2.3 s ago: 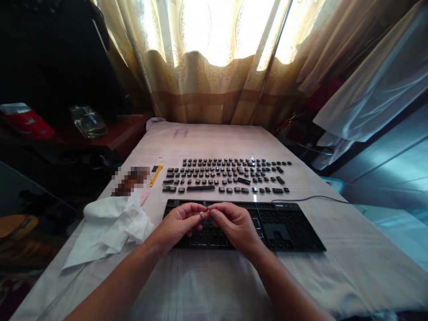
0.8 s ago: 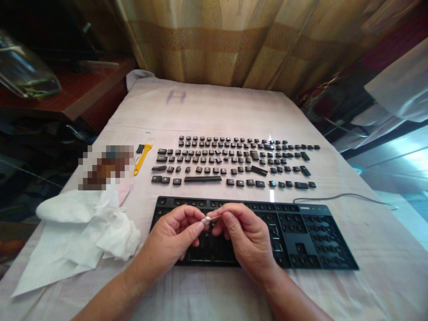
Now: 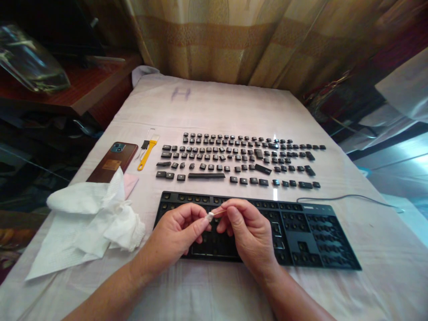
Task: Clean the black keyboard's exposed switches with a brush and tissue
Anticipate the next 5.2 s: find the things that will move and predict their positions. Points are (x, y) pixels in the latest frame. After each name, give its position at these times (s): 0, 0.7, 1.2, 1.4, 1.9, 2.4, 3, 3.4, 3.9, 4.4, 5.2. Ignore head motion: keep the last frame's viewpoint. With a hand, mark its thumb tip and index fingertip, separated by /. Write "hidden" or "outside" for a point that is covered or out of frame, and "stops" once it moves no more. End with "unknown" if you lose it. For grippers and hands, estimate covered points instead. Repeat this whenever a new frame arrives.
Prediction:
thin wooden toothpick: (219, 212) (217, 214) (221, 220) (224, 216) (222, 218) (222, 217) (220, 218) (222, 221) (216, 230) (223, 223) (220, 223)
small white tissue wad: (210, 216) (209, 218) (205, 218) (206, 217) (208, 220) (208, 219) (208, 218) (208, 218) (202, 222) (209, 221) (206, 221)
left hand: (216, 218)/(206, 227) (216, 218)/(207, 223) (213, 220)/(207, 221) (212, 220)/(207, 222) (212, 220)/(208, 225) (211, 217)/(207, 221) (212, 219)/(206, 219) (204, 220)/(205, 225) (200, 220)/(201, 233) (209, 219)/(209, 219) (209, 224)/(209, 223)
right hand: (227, 207)/(221, 210) (223, 205)/(217, 212) (215, 220)/(208, 220) (217, 216)/(211, 218) (215, 218)/(208, 216) (218, 217)/(212, 214) (213, 219)/(209, 217) (210, 222)/(207, 223) (208, 229)/(199, 227) (212, 222)/(207, 227) (213, 220)/(209, 233)

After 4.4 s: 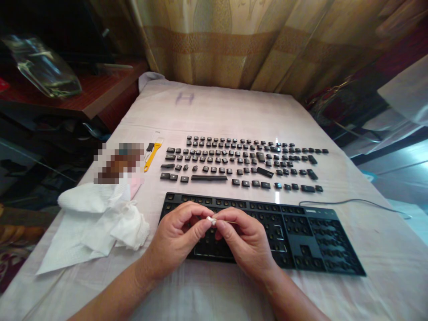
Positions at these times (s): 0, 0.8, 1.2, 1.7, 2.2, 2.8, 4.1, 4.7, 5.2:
left hand: (212, 218)/(212, 218) (212, 223)/(212, 222) (207, 223)/(215, 218) (207, 210)/(204, 214) (211, 212)/(205, 220) (213, 216)/(206, 216) (210, 221)/(207, 226) (216, 219)/(214, 215) (209, 213)/(208, 217)
right hand: (215, 221)/(210, 225) (215, 219)/(211, 231) (216, 219)/(210, 233) (213, 221)/(206, 228) (209, 224)/(205, 226) (210, 225)/(209, 231) (223, 214)/(219, 231) (224, 212)/(215, 226) (232, 211)/(222, 225)

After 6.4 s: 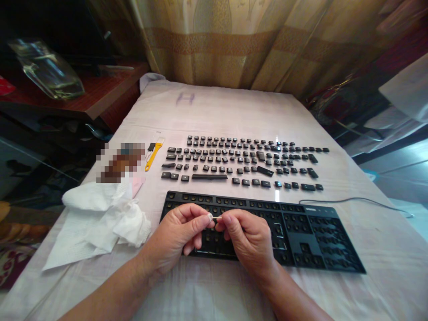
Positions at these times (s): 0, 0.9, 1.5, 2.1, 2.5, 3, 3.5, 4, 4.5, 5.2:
small white tissue wad: (210, 217) (205, 210) (209, 217) (204, 219) (206, 216) (219, 214) (230, 212) (242, 211) stops
smartphone in brown case: (122, 162) (122, 162) (122, 162) (122, 162) (122, 162) (122, 162) (122, 162) (122, 160) (126, 157) (114, 147)
left hand: (212, 216)/(207, 224) (210, 210)/(206, 212) (213, 218)/(205, 217) (216, 222)/(215, 223) (216, 217)/(220, 219) (217, 224)/(223, 218) (219, 230)/(224, 203) (126, 164)/(114, 165) (139, 165)/(122, 160) unknown
right hand: (224, 213)/(217, 229) (220, 217)/(216, 223) (218, 217)/(215, 230) (214, 221)/(212, 239) (213, 218)/(212, 237) (217, 224)/(198, 224) (218, 222)/(216, 233) (240, 213)/(235, 215) (240, 214)/(234, 219) (239, 215)/(230, 220)

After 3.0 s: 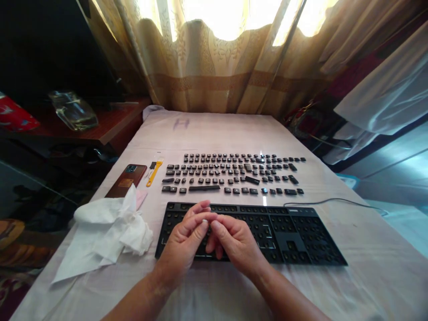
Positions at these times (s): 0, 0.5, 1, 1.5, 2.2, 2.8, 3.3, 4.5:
small white tissue wad: (211, 215) (221, 213) (230, 212) (230, 213) (228, 214) (228, 215) (227, 214) (232, 212)
smartphone in brown case: (127, 181) (127, 181) (128, 178) (132, 175) (122, 167) (113, 160) (111, 159) (131, 170)
left hand: (209, 221)/(216, 219) (213, 230)/(216, 208) (132, 181)/(121, 183) (142, 182)/(127, 178) unknown
right hand: (209, 221)/(195, 226) (210, 221)/(211, 233) (227, 212)/(227, 218) (228, 213)/(225, 221) (227, 214)/(222, 222) (227, 214)/(221, 224) (228, 214)/(221, 223) (230, 211)/(227, 221)

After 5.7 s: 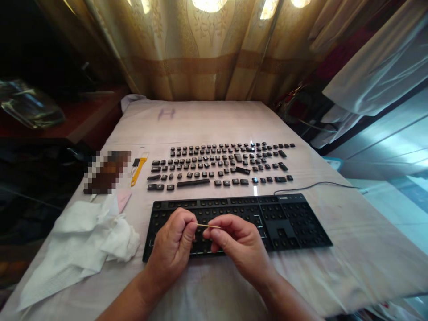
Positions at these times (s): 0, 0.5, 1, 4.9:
thin wooden toothpick: (208, 226) (201, 231) (208, 230) (289, 194)
left hand: (193, 222)/(195, 234) (197, 228)/(196, 244) (196, 228)/(195, 244) (225, 220)/(229, 210)
right hand: (206, 233)/(207, 230) (203, 230)/(198, 233) (202, 231)/(197, 235) (291, 192)/(286, 192)

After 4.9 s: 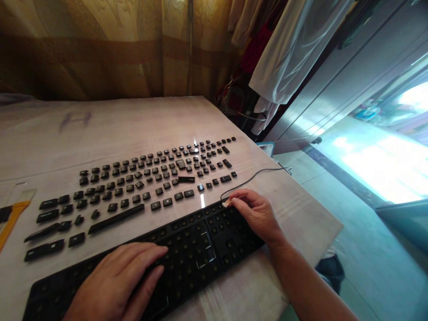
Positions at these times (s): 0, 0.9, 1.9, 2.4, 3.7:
thin wooden toothpick: (230, 202) (227, 215) (225, 216) (223, 213) (182, 235)
small white tissue wad: (226, 203) (222, 219) (220, 219) (202, 224) (176, 252)
left hand: (153, 274)/(162, 254) (219, 224)/(221, 223) (219, 221)/(219, 223) (204, 226)/(204, 222) (176, 249)/(177, 261)
right hand: (231, 199)/(228, 199) (224, 209)/(221, 211) (224, 213)/(223, 214) (226, 208)/(224, 209) (180, 253)/(179, 263)

